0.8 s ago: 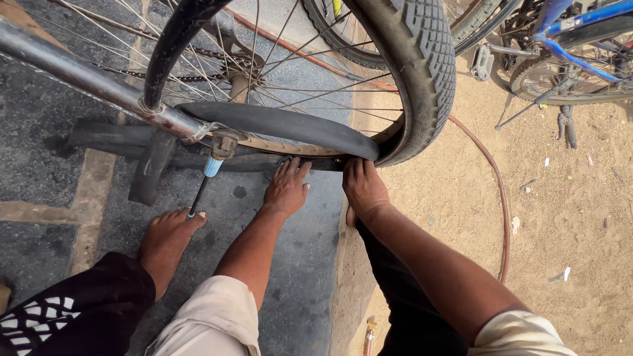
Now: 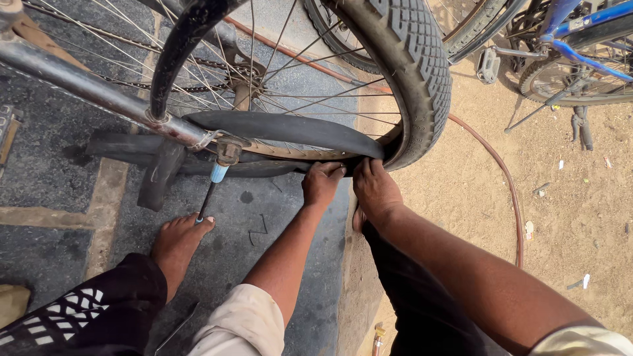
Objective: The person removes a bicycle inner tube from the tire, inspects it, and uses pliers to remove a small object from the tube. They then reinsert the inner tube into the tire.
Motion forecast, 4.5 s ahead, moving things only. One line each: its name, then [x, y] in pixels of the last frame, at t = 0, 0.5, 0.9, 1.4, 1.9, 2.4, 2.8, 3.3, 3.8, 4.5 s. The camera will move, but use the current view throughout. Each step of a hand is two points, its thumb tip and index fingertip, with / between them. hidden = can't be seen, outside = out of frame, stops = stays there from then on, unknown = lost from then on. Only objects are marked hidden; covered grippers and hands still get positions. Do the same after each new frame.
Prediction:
black rubber inner tube: [287, 129] [284, 136] [286, 121] [283, 138] [278, 134] [277, 136] [275, 139] [272, 123] [274, 121] [279, 115]
bicycle wheel with treaded tire: [417, 79] [416, 91] [423, 74] [343, 57] [345, 56] [348, 59] [351, 63] [356, 54] [355, 61] [394, 96]
left hand: [344, 170]/[340, 166] [347, 168]/[344, 168] [346, 169]/[341, 161] [356, 195]/[352, 157] [359, 194]/[352, 154] [349, 198]/[350, 157] [344, 180]/[340, 156] [334, 142]/[326, 136] [323, 140]/[319, 137] [324, 144]/[327, 137]
right hand: [366, 192]/[362, 167] [357, 213]/[356, 181] [368, 189]/[370, 188] [348, 134]/[343, 132] [349, 127]/[345, 124] [346, 130]/[343, 124] [343, 129]/[340, 123] [373, 158]/[381, 154] [334, 171]/[342, 153] [335, 156]/[336, 141]

